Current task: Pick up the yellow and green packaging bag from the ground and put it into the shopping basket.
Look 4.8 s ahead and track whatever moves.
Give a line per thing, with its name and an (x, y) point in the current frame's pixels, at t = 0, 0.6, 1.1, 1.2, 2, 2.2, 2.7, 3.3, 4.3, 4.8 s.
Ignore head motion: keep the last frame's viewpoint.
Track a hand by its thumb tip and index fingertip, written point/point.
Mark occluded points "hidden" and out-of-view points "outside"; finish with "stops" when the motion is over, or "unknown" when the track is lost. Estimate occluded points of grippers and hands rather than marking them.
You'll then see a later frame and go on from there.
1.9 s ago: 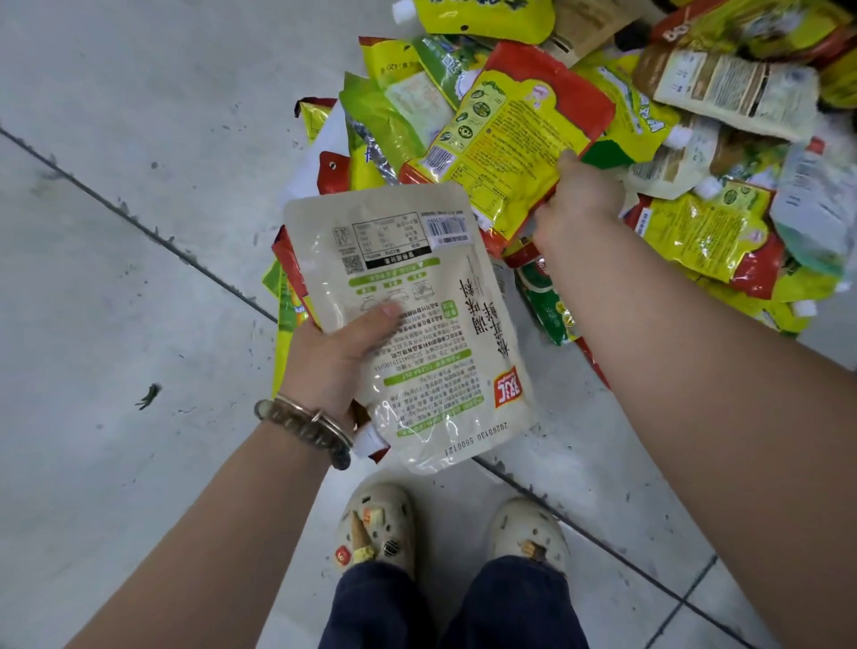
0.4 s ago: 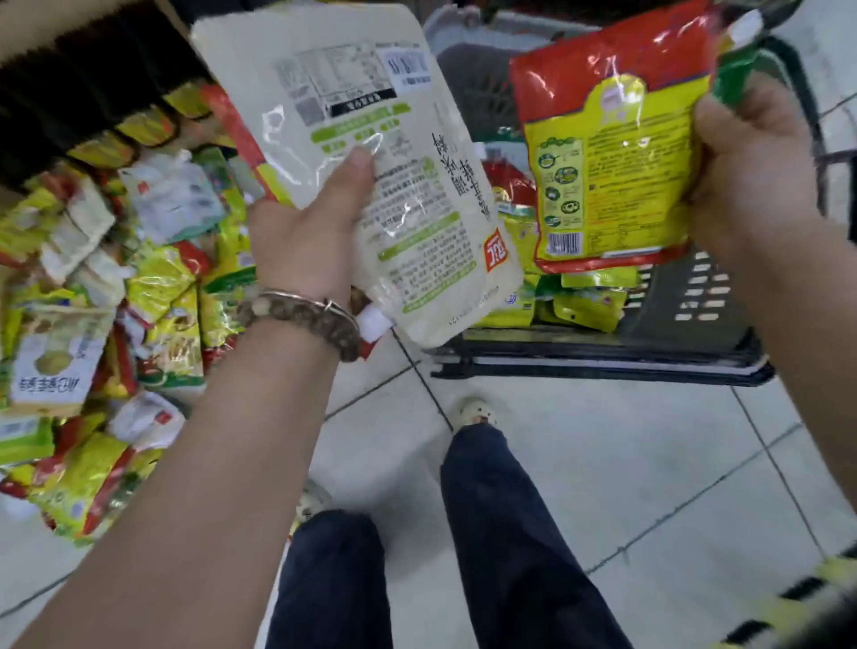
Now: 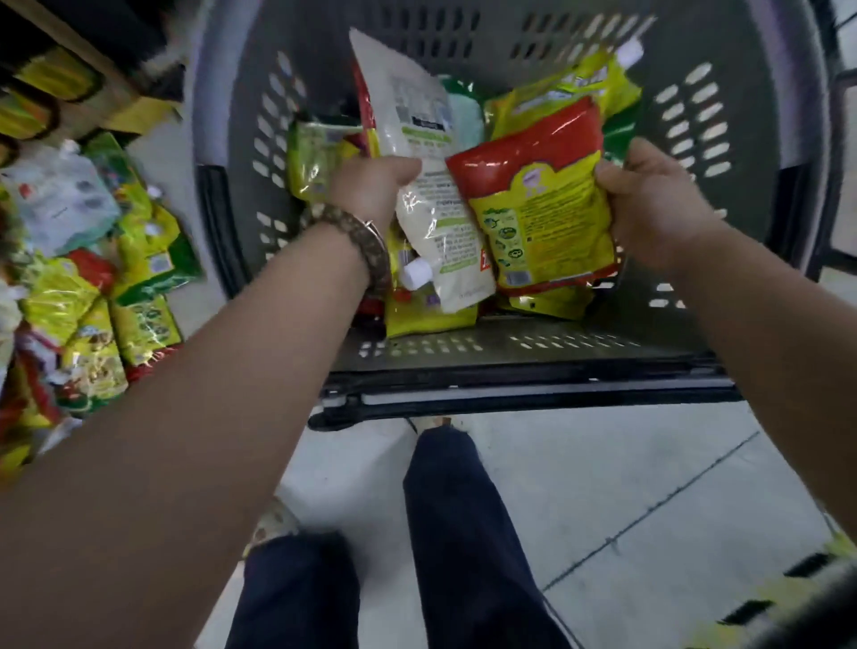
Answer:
white pouch with green print: (426, 174) (439, 201) (446, 201) (446, 197) hidden hidden hidden hidden hidden hidden
yellow and red bag: (538, 203) (567, 267) (539, 293) (539, 293) hidden hidden hidden hidden hidden hidden
yellow spout pouch with green base: (576, 91) (587, 154) (584, 151) (578, 142) hidden hidden hidden hidden hidden hidden
left hand: (430, 164)/(422, 167) (406, 187)/(325, 154) (413, 207)/(330, 146) (406, 192)/(339, 131) outside outside (47, 355)/(31, 336) (92, 382)/(91, 368) (46, 371)/(40, 355) outside
right hand: (589, 176)/(585, 161) (600, 248)/(610, 241) (545, 216)/(575, 173) (552, 195)/(583, 137) outside (55, 331)/(56, 295) (133, 337)/(156, 329) (112, 320)/(123, 303) outside unknown

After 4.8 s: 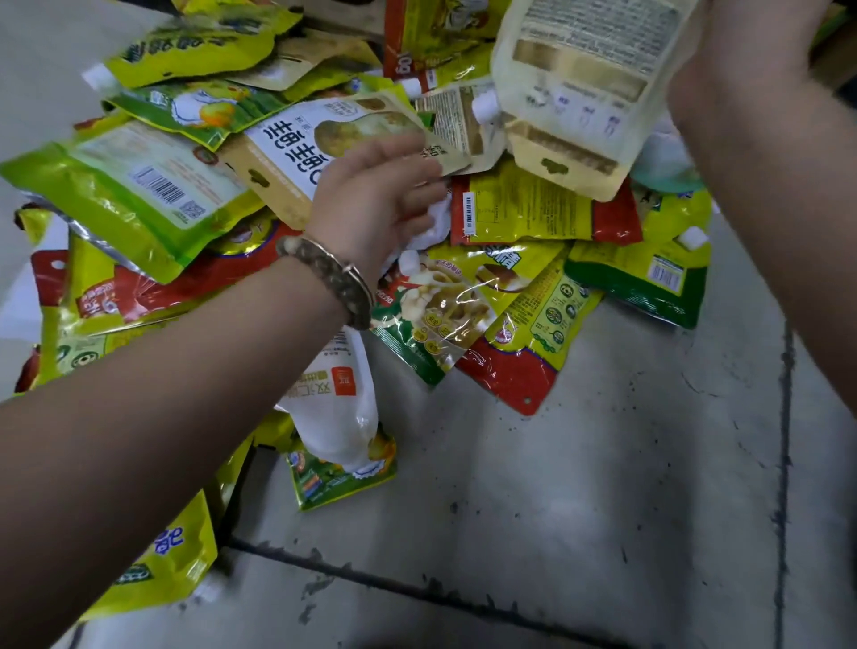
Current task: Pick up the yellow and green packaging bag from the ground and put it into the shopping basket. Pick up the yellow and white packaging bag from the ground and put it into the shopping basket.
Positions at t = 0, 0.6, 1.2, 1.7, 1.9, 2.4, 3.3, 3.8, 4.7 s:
cream and brown spout pouch: (459, 127) (416, 217) (392, 231) (459, 273) (356, 170) (367, 165) (379, 170) (390, 188) (432, 93)
yellow and red bag: (542, 207) (551, 201) (563, 182) (506, 214) (466, 227) (470, 217) (473, 227) (487, 237) (485, 263)
white and pale blue spout pouch: (666, 158) (666, 158) (666, 158) (666, 158) (666, 158) (660, 127) (643, 116) (735, 115) (603, 174)
left hand: (433, 164)/(429, 146) (409, 221)/(408, 200) (382, 241)/(381, 216) (403, 161)/(412, 213) (443, 221)/(447, 236) (452, 223)/(455, 219) (459, 229)/(455, 220) (455, 234)/(461, 228) (504, 162)/(499, 135)

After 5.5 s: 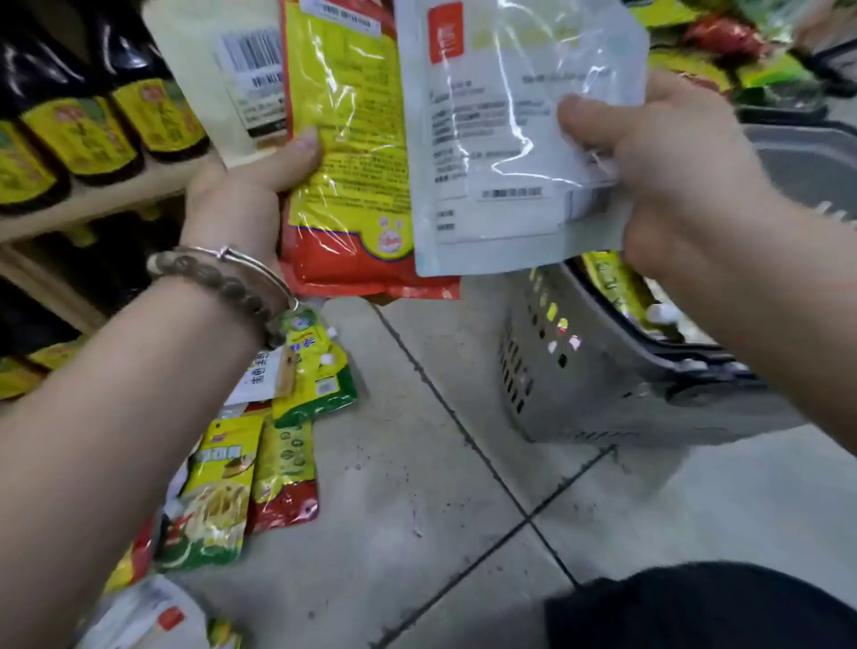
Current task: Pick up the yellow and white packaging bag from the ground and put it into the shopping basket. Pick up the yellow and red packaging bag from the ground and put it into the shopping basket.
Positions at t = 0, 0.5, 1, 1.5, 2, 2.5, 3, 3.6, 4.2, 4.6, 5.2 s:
cream and brown spout pouch: hidden hidden (620, 248) (595, 237) (605, 266) stops
yellow and red bag: hidden hidden (670, 273) (650, 263) (684, 282) stops
white and pale blue spout pouch: (522, 127) (679, 222) (748, 264) (785, 261) stops
cream and brown spout pouch: (156, 399) (156, 399) (156, 399) (156, 399) (156, 399) (156, 399) (156, 399) (161, 399) (122, 476) (38, 571) outside
tan and white flat bag: (51, 522) (51, 522) (51, 522) (51, 522) (51, 522) (51, 522) (51, 522) (51, 522) (51, 522) (119, 454) (107, 421)

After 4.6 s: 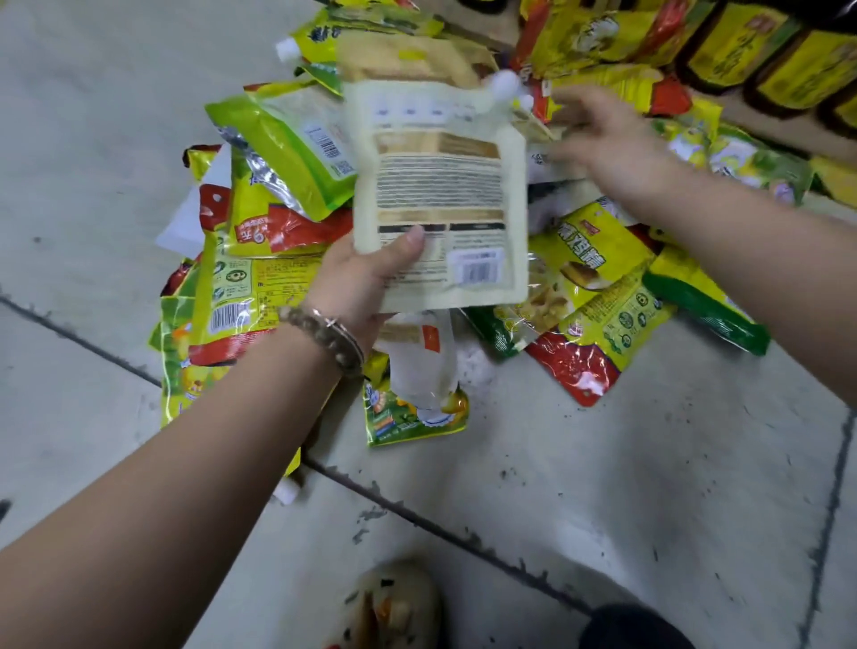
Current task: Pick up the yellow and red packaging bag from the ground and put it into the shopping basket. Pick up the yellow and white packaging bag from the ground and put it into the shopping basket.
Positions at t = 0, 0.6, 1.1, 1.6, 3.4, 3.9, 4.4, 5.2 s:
cream and brown spout pouch: (435, 181) (330, 180) (416, 133) (464, 175) hidden hidden hidden hidden
tan and white flat bag: (538, 141) (612, 78) (538, 156) (557, 209) hidden hidden hidden hidden
left hand: (426, 236)/(427, 221) (357, 241)/(342, 201) (498, 212)/(478, 186) (535, 255)/(515, 221) unknown
right hand: (533, 149)/(542, 98) (631, 46)/(652, 35) (554, 129)/(562, 102) (649, 263)/(711, 222) unknown

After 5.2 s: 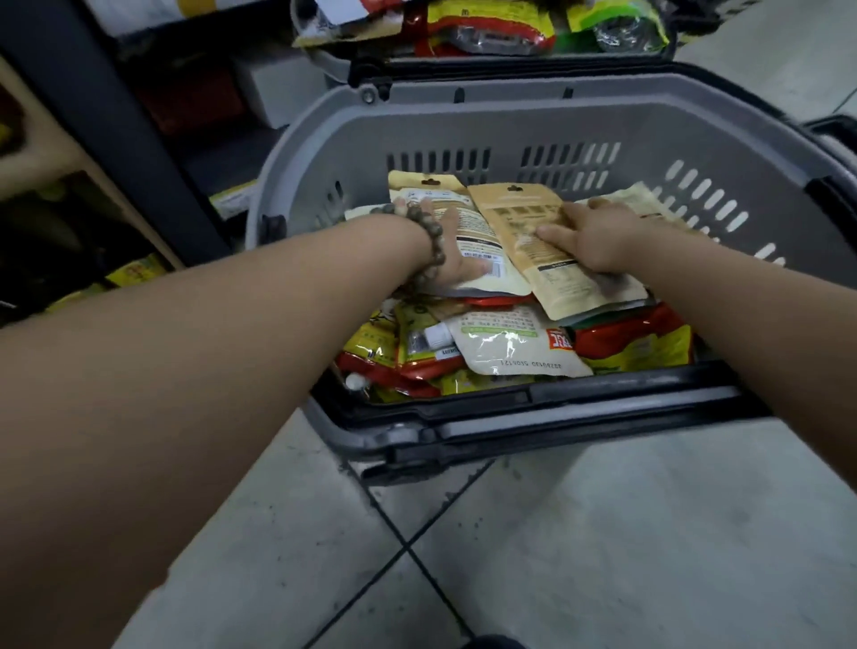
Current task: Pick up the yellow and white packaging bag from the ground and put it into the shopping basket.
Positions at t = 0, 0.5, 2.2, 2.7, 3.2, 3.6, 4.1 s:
cream and brown spout pouch: (462, 234) (404, 264) hidden hidden hidden hidden hidden
tan and white flat bag: (556, 250) (492, 279) hidden hidden hidden hidden hidden
left hand: (487, 263)/(448, 204) (101, 198)/(90, 147) outside unknown
right hand: (536, 228)/(566, 206) (187, 111)/(206, 76) outside unknown

